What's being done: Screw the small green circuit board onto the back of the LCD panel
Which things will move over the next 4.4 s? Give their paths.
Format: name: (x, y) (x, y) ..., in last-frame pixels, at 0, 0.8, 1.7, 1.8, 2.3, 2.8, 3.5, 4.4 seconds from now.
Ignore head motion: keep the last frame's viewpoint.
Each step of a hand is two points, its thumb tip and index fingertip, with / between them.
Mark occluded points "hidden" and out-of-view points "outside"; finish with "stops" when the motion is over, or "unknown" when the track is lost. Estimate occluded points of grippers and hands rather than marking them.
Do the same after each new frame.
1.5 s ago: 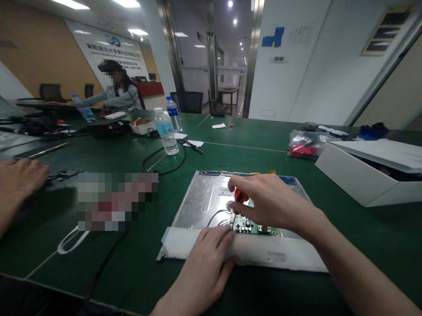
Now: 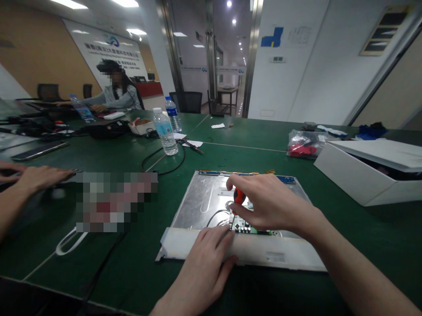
orange-handled screwdriver: (237, 200) (242, 193) (314, 220) (314, 230) (314, 244) (309, 256) (296, 251) (337, 209)
silver LCD panel with green circuit board: (245, 218) (245, 218) (245, 218) (248, 218) (247, 225) (241, 236) (232, 231) (232, 231)
left hand: (230, 256)/(240, 236) (230, 256)/(240, 236) (208, 235)/(210, 218) (199, 229)/(199, 212) (190, 233)/(185, 213) (191, 230)/(181, 227) (262, 207)/(267, 205) (249, 209)/(255, 211)
right hand: (233, 206)/(230, 195) (234, 197)/(235, 186) (305, 218)/(304, 217) (305, 227)/(302, 217) (304, 238)/(300, 225) (301, 251)/(299, 234) (291, 246)/(291, 232) (312, 204)/(300, 194)

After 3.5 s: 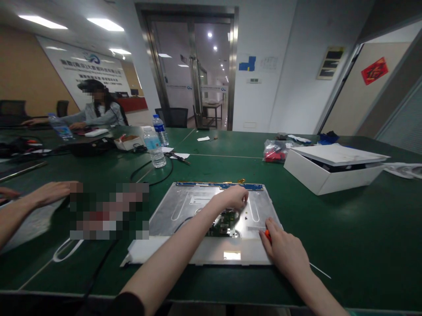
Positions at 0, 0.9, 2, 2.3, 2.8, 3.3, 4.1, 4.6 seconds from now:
orange-handled screwdriver: (268, 235) (282, 192) (260, 193) stops
left hand: (241, 205)/(246, 203) (230, 206)/(234, 208) (235, 211)/(238, 211) (233, 209)/(234, 212) (232, 213)/(234, 215) stops
right hand: (263, 232)/(265, 222) (266, 191)/(261, 187) (265, 176)/(257, 185) (267, 175)/(258, 184) (264, 176)/(256, 184) stops

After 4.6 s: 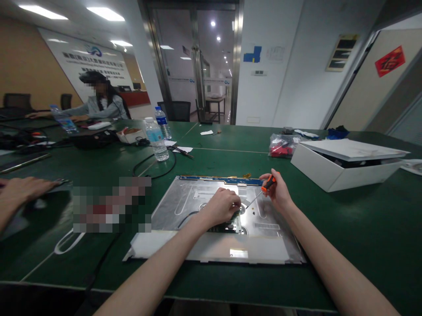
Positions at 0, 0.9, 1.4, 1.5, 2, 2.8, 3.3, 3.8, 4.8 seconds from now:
orange-handled screwdriver: (266, 187) (267, 172) (253, 181) (252, 181) (248, 184) stops
right hand: (271, 168)/(263, 179) (262, 171)/(267, 168) (250, 182)/(257, 166) (248, 183)/(255, 166) (246, 189)/(251, 169) stops

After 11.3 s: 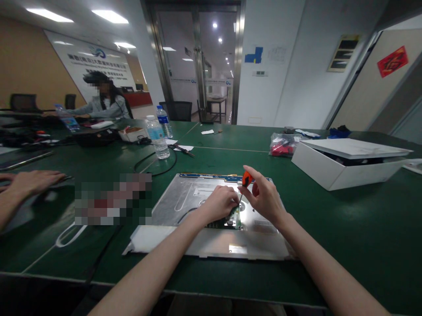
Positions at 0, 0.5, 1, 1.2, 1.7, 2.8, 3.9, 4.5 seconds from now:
right hand: (243, 187)/(243, 168) (243, 188)/(244, 167) (243, 188)/(243, 167) (244, 187)/(244, 166) (245, 187)/(245, 165) (245, 186)/(245, 166) (241, 173)/(243, 175) (234, 178)/(244, 179)

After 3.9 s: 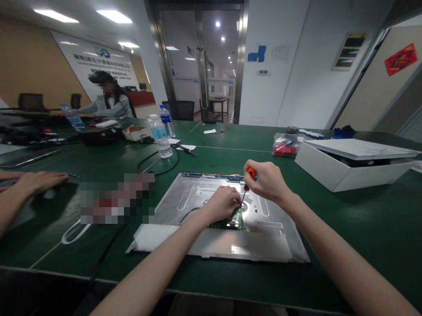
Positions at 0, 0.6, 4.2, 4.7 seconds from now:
orange-handled screwdriver: (249, 180) (248, 180) hidden (318, 277)
left hand: (237, 204)/(241, 207) (237, 204)/(240, 207) (89, 174)/(73, 181) (73, 171)/(65, 184)
right hand: (245, 173)/(246, 175) (237, 178)/(247, 179) unknown

